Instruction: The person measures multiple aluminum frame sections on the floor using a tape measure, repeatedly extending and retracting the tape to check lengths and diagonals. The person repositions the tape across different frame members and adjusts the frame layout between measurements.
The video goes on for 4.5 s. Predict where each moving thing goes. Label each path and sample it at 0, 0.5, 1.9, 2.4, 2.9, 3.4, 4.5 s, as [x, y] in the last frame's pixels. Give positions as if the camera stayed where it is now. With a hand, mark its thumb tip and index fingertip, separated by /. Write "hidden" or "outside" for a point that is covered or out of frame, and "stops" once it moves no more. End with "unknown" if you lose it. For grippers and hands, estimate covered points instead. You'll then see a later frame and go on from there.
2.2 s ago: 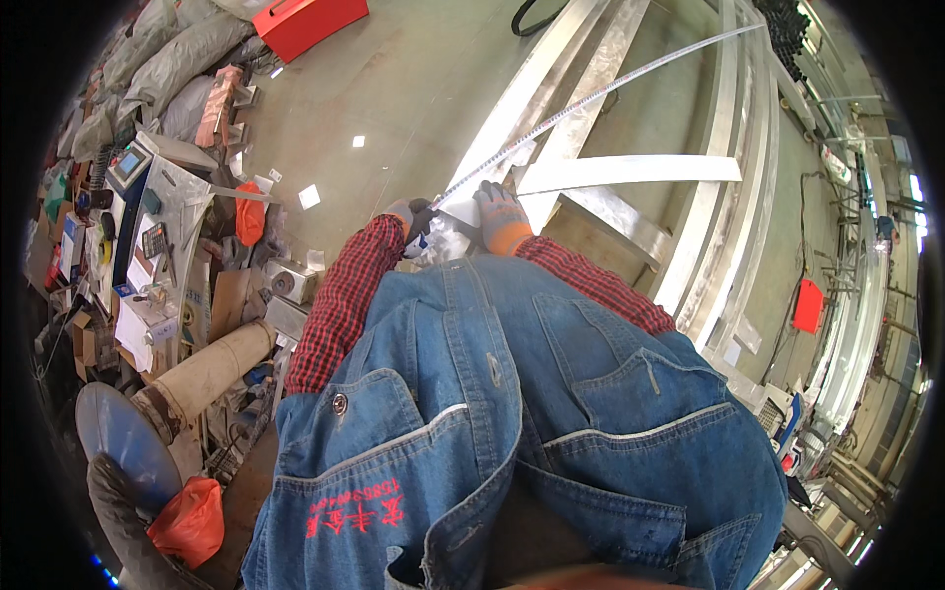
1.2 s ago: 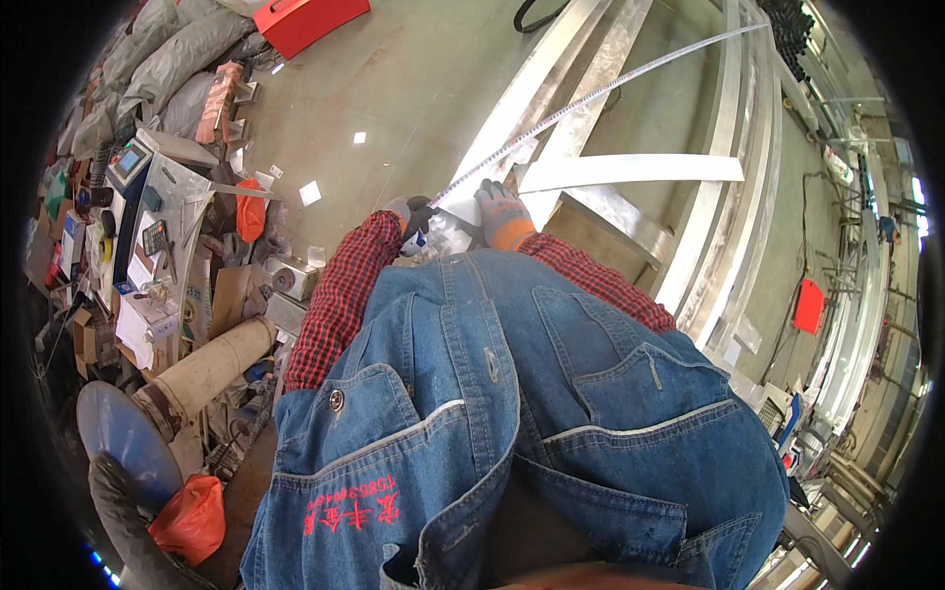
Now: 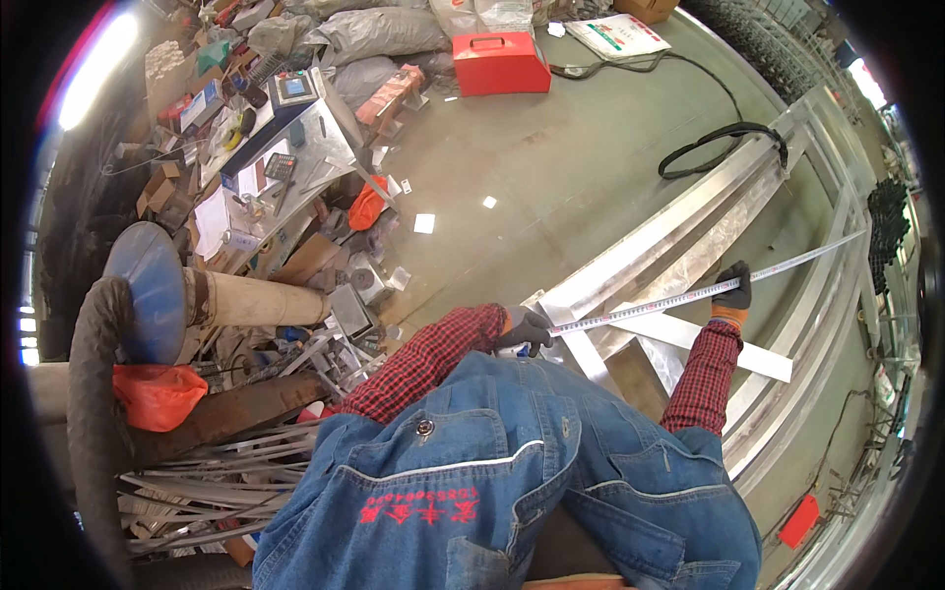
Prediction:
tape measure: [532, 342] [477, 309] [366, 187] [323, 195] hidden hidden hidden
welding torch with black cable: [771, 139] [771, 139] [771, 139] [771, 139] [771, 139] [768, 150] [798, 174]
left hand: [547, 342]/[545, 345] [500, 301]/[509, 304] [360, 163]/[368, 170] [326, 161]/[326, 171] [338, 140]/[336, 149] [431, 92]/[428, 101] [543, 60]/[533, 61]
right hand: [748, 274]/[742, 267] [754, 248]/[749, 247] [407, 88]/[409, 91] [293, 4]/[289, 10] outside [738, 101]/[738, 110] [777, 130]/[772, 131]

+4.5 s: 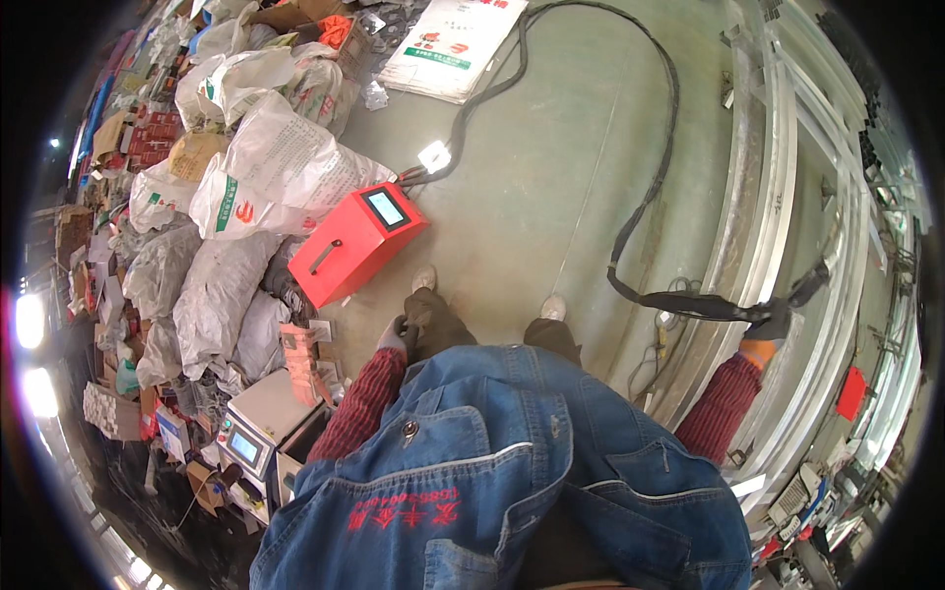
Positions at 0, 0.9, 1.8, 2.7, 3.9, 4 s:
welding torch with black cable: [800, 291] [329, 211] [330, 243] hidden hidden hidden
rectangular aluminum frame: [805, 251] [805, 251] [805, 251] [805, 251] [792, 368] [794, 358]
left hand: [416, 326]/[404, 318] [394, 331]/[388, 322] [391, 330]/[387, 326] [525, 236]/[508, 235] [734, 283]/[706, 268] [731, 284]/[705, 269]
right hand: [781, 302]/[773, 307] [359, 209]/[359, 201] [353, 227]/[352, 226] [590, 376]/[586, 376] [762, 469]/[765, 481] [770, 464]/[775, 478]

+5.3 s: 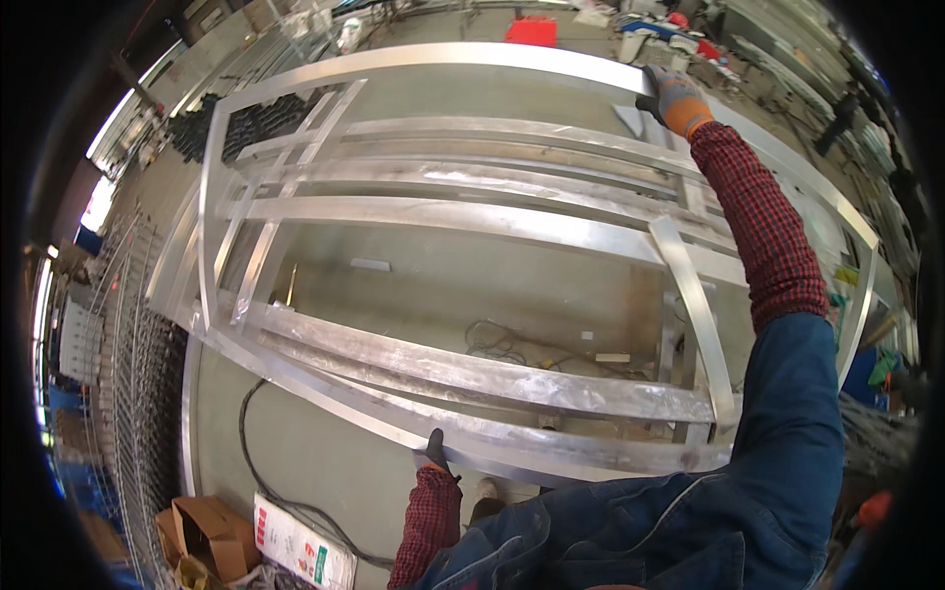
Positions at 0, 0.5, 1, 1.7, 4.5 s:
rectangular aluminum frame: [495, 243] [599, 462] [637, 558] outside outside
left hand: [437, 434]/[418, 432] [397, 477]/[395, 458] [372, 510]/[369, 483] [431, 553]/[409, 523] [230, 479]/[214, 430]

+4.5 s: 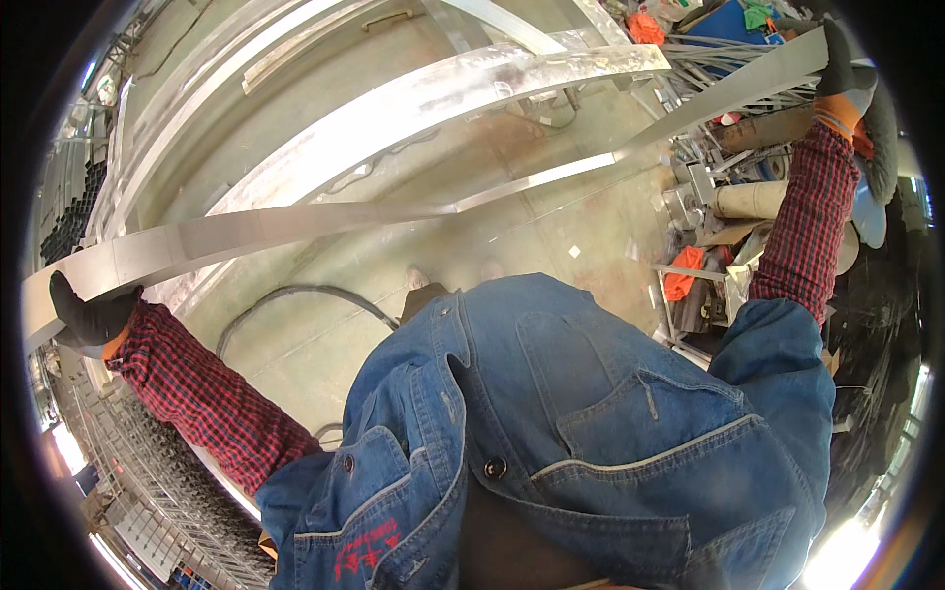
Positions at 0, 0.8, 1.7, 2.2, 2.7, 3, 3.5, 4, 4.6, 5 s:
rectangular aluminum frame: [458, 155] [474, 154] [455, 155] [474, 147] [470, 92] [387, 52] [264, 59] [222, 126] [232, 148] [222, 139]
left hand: [72, 281]/[68, 271] [70, 272]/[61, 266] [71, 257]/[69, 246] [203, 222]/[194, 224] [222, 251]/[225, 250] [273, 249]/[282, 253] [282, 239]/[296, 241] [275, 243]/[291, 252] [281, 240]/[303, 256] [271, 227]/[286, 241]

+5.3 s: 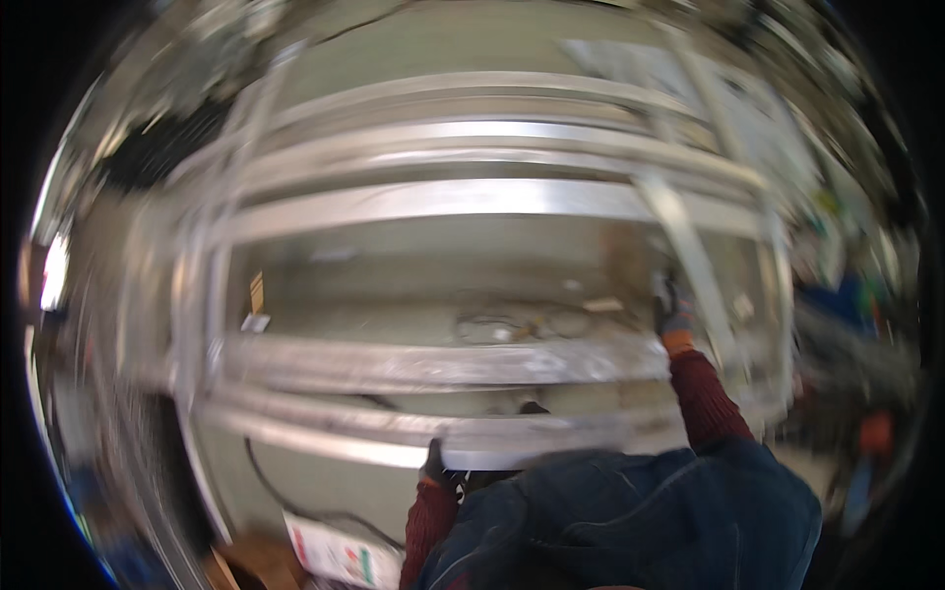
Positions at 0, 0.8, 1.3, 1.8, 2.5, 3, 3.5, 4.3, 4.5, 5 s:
tape measure: hidden hidden [744, 552] [744, 552] [744, 552] [736, 545] [796, 496] [840, 406] [832, 408] [828, 385]
rectangular aluminum frame: [480, 280] [589, 319] [670, 325] [670, 325] [722, 303] [683, 288] [645, 296] stops
left hand: [447, 444]/[453, 434] [457, 429]/[460, 421] [590, 439]/[576, 424] [696, 433]/[691, 415] [763, 402]/[772, 383] [744, 414]/[750, 386] [748, 422]/[752, 398] [825, 400]/[824, 385] [812, 404]/[807, 387] [806, 375]/[803, 376]
right hand: [658, 299]/[667, 281] [624, 428]/[619, 437] [652, 457]/[642, 460] [668, 537]/[656, 541] [718, 555]/[712, 570] [712, 551]/[711, 555] [768, 500]/[769, 494] [824, 399]/[817, 385] [813, 394]/[803, 390] [802, 290]/[793, 285]

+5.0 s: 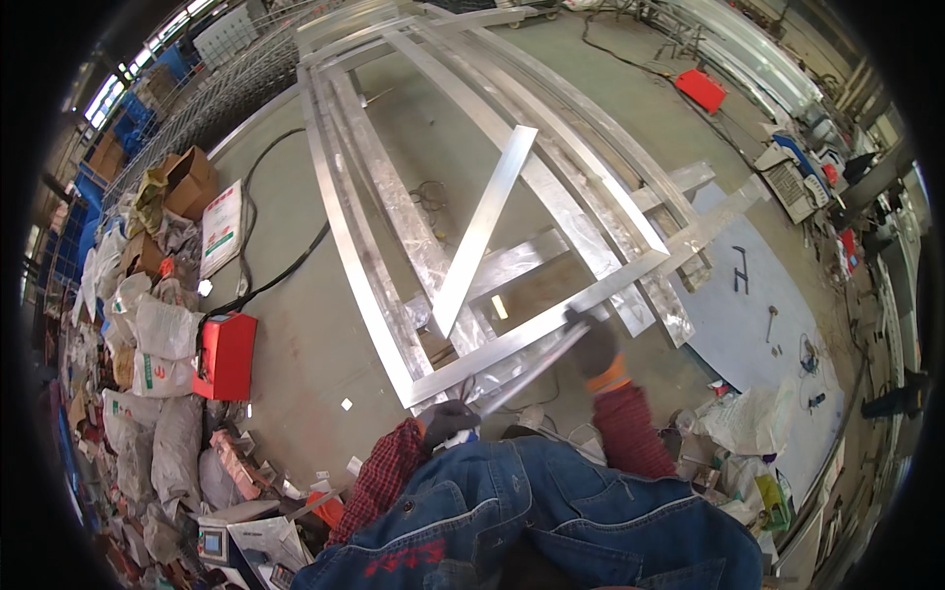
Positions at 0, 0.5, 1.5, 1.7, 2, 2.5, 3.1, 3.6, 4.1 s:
tape measure: [459, 437] [494, 383] [748, 345] [690, 332] [637, 307] [659, 357] [550, 202] [544, 191] [550, 193]
left hand: [473, 420]/[473, 426] [495, 359]/[494, 363] [316, 176]/[319, 177] [471, 205]/[472, 205] [548, 239]/[553, 249] [491, 210]/[493, 212] [531, 341]/[516, 320] [535, 351]/[518, 324] [534, 351]/[517, 328]
right hand: [572, 329]/[569, 317] [514, 328]/[510, 303] [693, 384]/[685, 383] [656, 353]/[651, 355] [614, 318]/[610, 317] [650, 363]/[644, 362] [535, 210]/[536, 214] [542, 200]/[540, 201] [545, 202]/[544, 201]

